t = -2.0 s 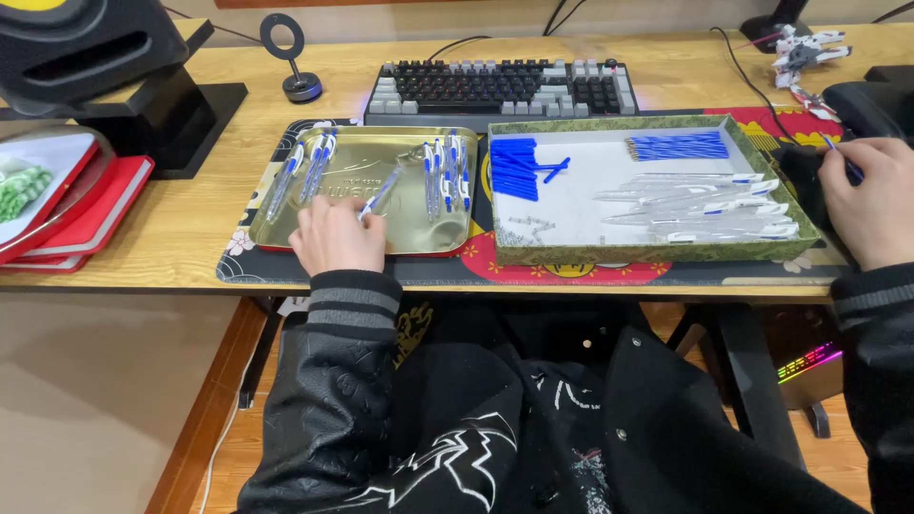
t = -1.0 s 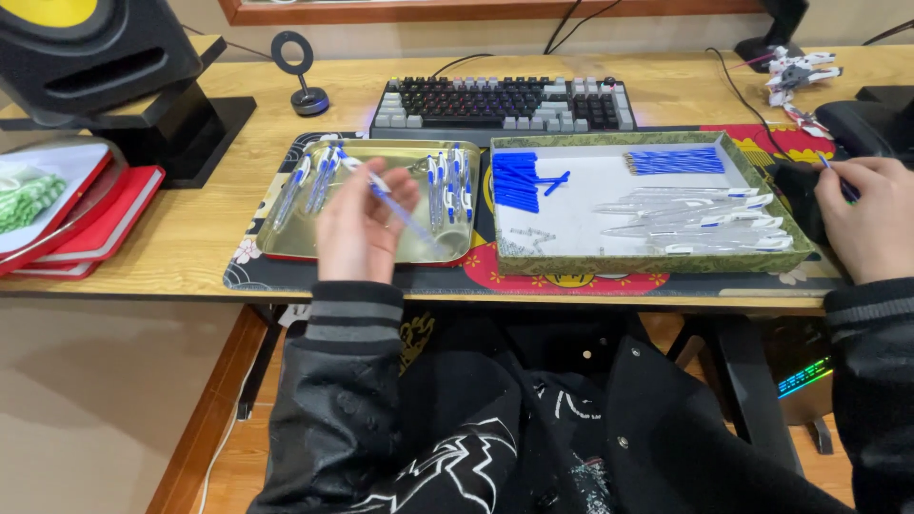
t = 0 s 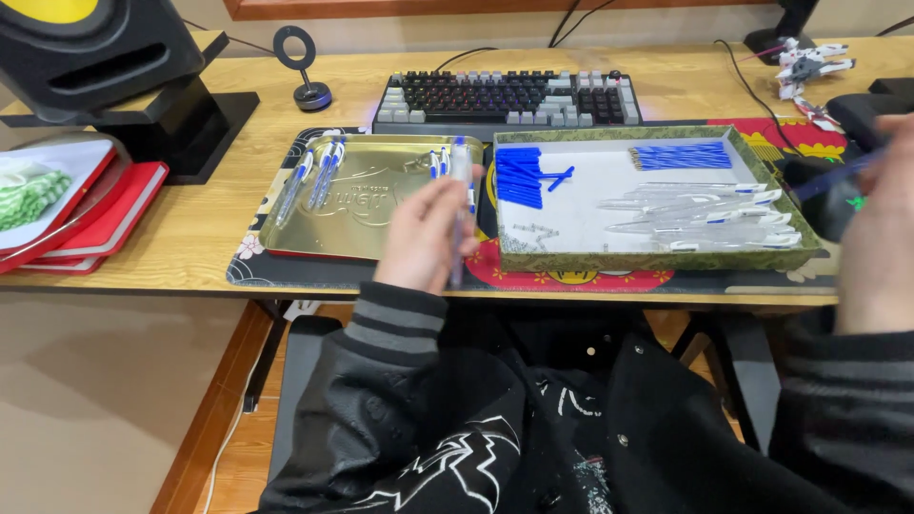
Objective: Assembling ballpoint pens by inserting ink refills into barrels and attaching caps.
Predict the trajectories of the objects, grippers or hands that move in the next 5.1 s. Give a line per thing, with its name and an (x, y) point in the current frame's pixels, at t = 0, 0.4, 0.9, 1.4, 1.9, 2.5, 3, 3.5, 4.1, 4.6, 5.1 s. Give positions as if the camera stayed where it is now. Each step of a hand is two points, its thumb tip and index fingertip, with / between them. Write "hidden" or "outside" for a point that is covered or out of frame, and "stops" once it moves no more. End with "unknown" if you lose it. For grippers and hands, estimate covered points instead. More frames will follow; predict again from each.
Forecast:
clear pen barrel with white clip: (458, 211) (551, 237) (532, 224) (563, 254) (567, 274) (572, 298) stops
thin blue ink refill: (843, 173) (592, 210) (595, 219) (613, 211) (641, 205) (625, 112) hidden hidden hidden hidden hidden
blue plastic pen plunger: hidden hidden hidden hidden (599, 220) (574, 133) (518, 155) hidden hidden hidden hidden
left hand: (464, 190)/(480, 182) (531, 208)/(540, 200) (530, 214)/(527, 196) (565, 237)/(568, 222) (598, 272)/(586, 257) (587, 274)/(599, 269) (584, 273)/(592, 267) stops
right hand: (897, 121)/(848, 131) (606, 208)/(578, 213) (600, 215)/(574, 224) (611, 204)/(582, 212) (602, 217)/(591, 216) (592, 132)/(594, 140) (529, 169)/(520, 167) (533, 172)/(529, 164) (532, 177)/(525, 168) (516, 183)/(520, 178) (518, 194)/(520, 189)

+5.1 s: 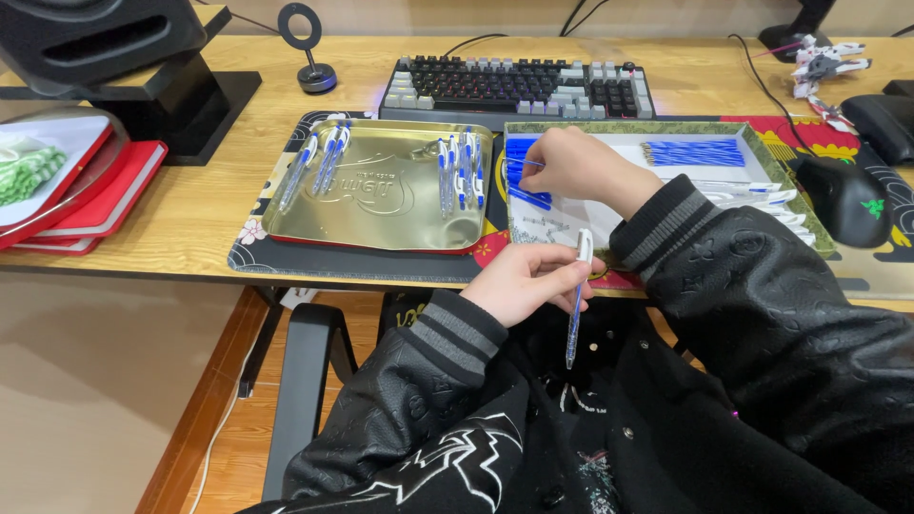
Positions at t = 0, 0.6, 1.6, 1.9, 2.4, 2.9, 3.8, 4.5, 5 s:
clear pen barrel with white clip: (578, 298) (554, 270) (630, 99) (744, 72) (692, 99) (554, 216) (594, 143) (708, 126) (695, 148)
thin blue ink refill: hidden (583, 148) (683, 53) (789, 63) (711, 75) (545, 211) (604, 136) (701, 123) (690, 146)
thin blue ink refill: hidden hidden (598, 209) (606, 193) (652, 257) (666, 261) (551, 171) (685, 154) (680, 158)
left hand: (589, 265)/(599, 267) (548, 223)/(552, 190) (599, 257)/(601, 262) (597, 257)/(602, 262) (620, 312)/(628, 315) (630, 322)/(638, 314) (578, 237)/(594, 234) (586, 251)/(601, 241) (585, 250)/(602, 242)
right hand: (525, 186)/(528, 181) (562, 162)/(559, 188) (624, 77)/(627, 94) (738, 18)/(718, 27) (626, 103)/(620, 114) (538, 243)/(529, 241) (557, 153)/(540, 142) (697, 137)/(705, 150) (690, 163)/(707, 174)

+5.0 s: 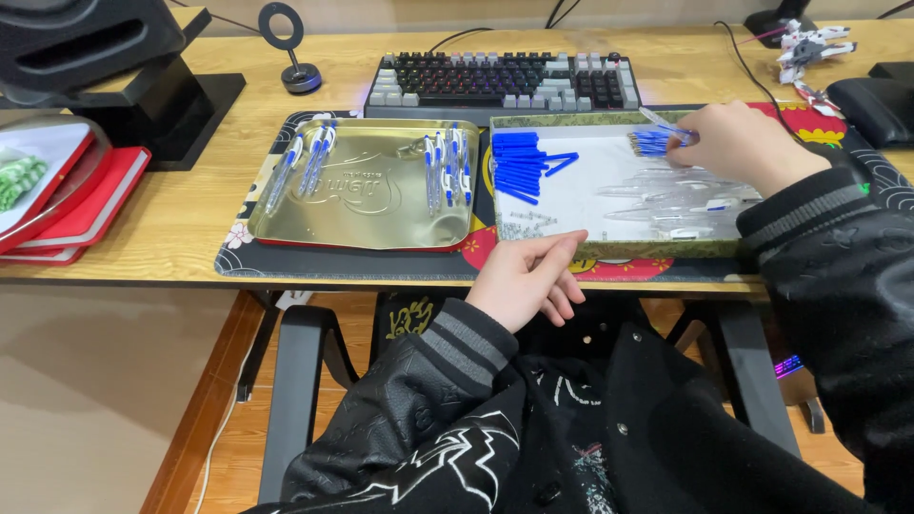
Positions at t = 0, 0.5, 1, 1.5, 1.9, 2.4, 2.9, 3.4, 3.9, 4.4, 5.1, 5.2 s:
clear pen barrel with white clip: (683, 136) (697, 133) (678, 153) (599, 208) stops
clear pen barrel with white clip: (430, 173) (430, 173) (430, 173) (430, 173) (430, 173) (430, 173) (430, 173) (424, 173) (409, 176) (386, 179) (360, 152) (373, 155)
thin blue ink refill: (677, 134) (685, 128) (687, 151) (696, 163) (701, 167) (707, 163) (791, 113) (844, 157) (835, 159) stops
left hand: (572, 241)/(591, 234) (573, 241)/(589, 233) (570, 244)/(588, 232) (572, 246)/(589, 233) (571, 246)/(588, 233) (365, 185)/(362, 172) (386, 203)/(367, 190) (431, 199)/(422, 192) (423, 195)/(421, 190) (395, 195)/(393, 206) (351, 189)/(356, 150) (358, 189)/(368, 156)
right hand: (678, 151)/(695, 162) (672, 145)/(699, 162) (662, 159)/(677, 177) (667, 192)/(672, 188) (674, 196)/(682, 199) (676, 186)/(686, 191) (762, 112)/(765, 147) (836, 148)/(832, 149) (826, 157)/(836, 137) stops

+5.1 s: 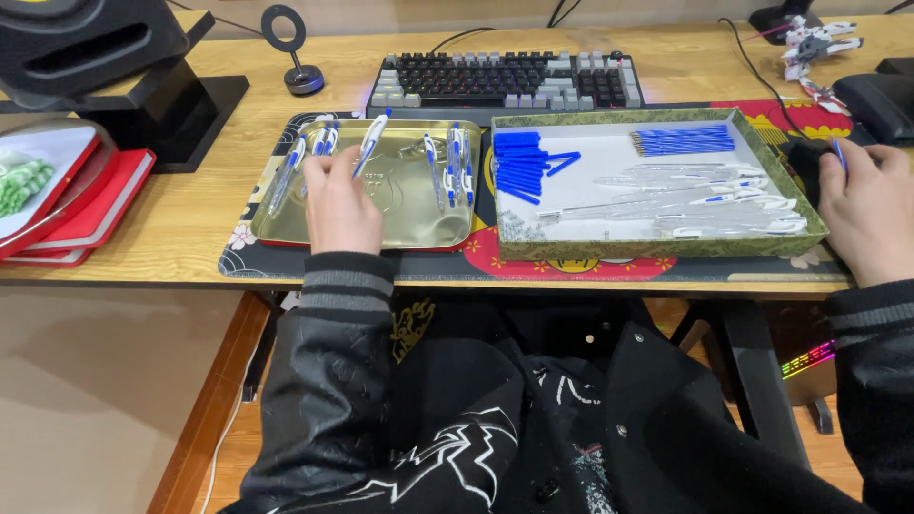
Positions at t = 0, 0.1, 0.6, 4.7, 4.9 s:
clear pen barrel with white clip: (364, 154) (377, 157) (406, 169) (439, 176) (444, 173)
left hand: (356, 191)/(360, 151) (363, 190)/(373, 157) (401, 181)/(402, 161) (432, 186)/(440, 184) (435, 186)/(443, 186)

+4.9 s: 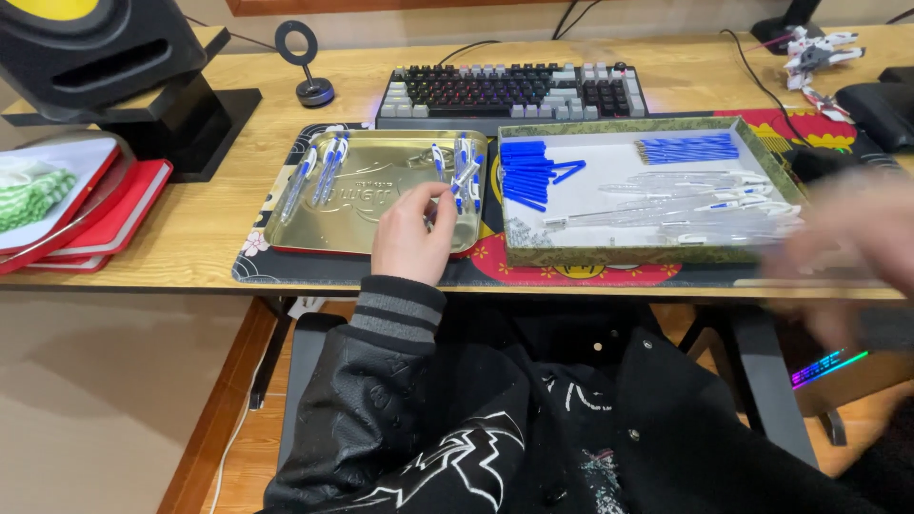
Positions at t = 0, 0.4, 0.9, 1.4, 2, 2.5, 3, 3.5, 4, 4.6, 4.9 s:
clear pen barrel with white clip: (456, 184) (459, 190) (483, 190) (555, 214) (560, 240) (569, 245) (568, 255) (581, 285) (585, 305) stops
thin blue ink refill: hidden (786, 9) (694, 168) (620, 217) (617, 225) (638, 204) (664, 196) (689, 183) (801, 140) (843, 141) (831, 143)
blue plastic pen plunger: hidden hidden hidden hidden hidden (552, 189) (554, 189) (619, 221) (709, 162) (796, 154) (795, 162)
left hand: (446, 196)/(453, 197) (450, 198)/(455, 202) (491, 204)/(477, 196) (550, 219)/(560, 212) (542, 213)/(544, 207) (575, 238)/(567, 215) (574, 239)/(572, 221) (605, 277)/(598, 263) (601, 285)/(611, 281) (604, 288)/(612, 286) (602, 289)/(612, 289)
right hand: (838, 227)/(782, 296) (797, 24)/outside (683, 148)/(631, 153) (590, 209)/(568, 209) (587, 218)/(562, 215) (615, 197)/(582, 221) (651, 188)/(612, 184) (632, 201)/(613, 206) (725, 146)/(725, 155) (825, 144)/(815, 167) (822, 146)/(837, 173)

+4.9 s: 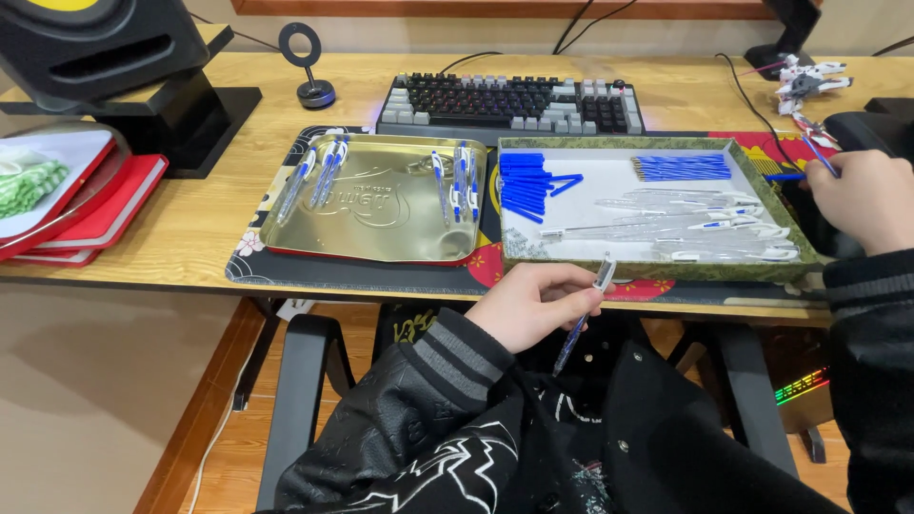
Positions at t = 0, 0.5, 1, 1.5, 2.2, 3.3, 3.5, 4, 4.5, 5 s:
clear pen barrel with white clip: (583, 314) (586, 319) (579, 320) (583, 321) (583, 323) (604, 173) (599, 177) (584, 161) (594, 170) (638, 116)
thin blue ink refill: (823, 160) (675, 124) (535, 166) (534, 175) (799, 147) (704, 145) (721, 143) (813, 164) (640, 184) (714, 103)
blue plastic pen plunger: (787, 177) (625, 150) (536, 188) hidden hidden hidden hidden hidden hidden hidden
thin blue ink refill: hidden hidden hidden hidden hidden (596, 181) (592, 187) (577, 177) (592, 186) (593, 199)
left hand: (598, 296)/(608, 296) (600, 301)/(611, 301) (595, 298)/(602, 290) (597, 302)/(604, 292) (596, 303)/(607, 304) (548, 238)/(559, 238) (561, 249)/(576, 251) (552, 244)/(568, 242) (577, 261)/(594, 265) (580, 267)/(593, 268)
right hand: (814, 163)/(827, 189) (647, 146)/(638, 157) (542, 190)/(547, 187) (539, 198)/(534, 187) (807, 149)/(816, 181) (599, 180)/(587, 160) (673, 141)/(621, 135) (795, 160)/(838, 200) (572, 190)/(560, 210) (616, 120)/(599, 130)

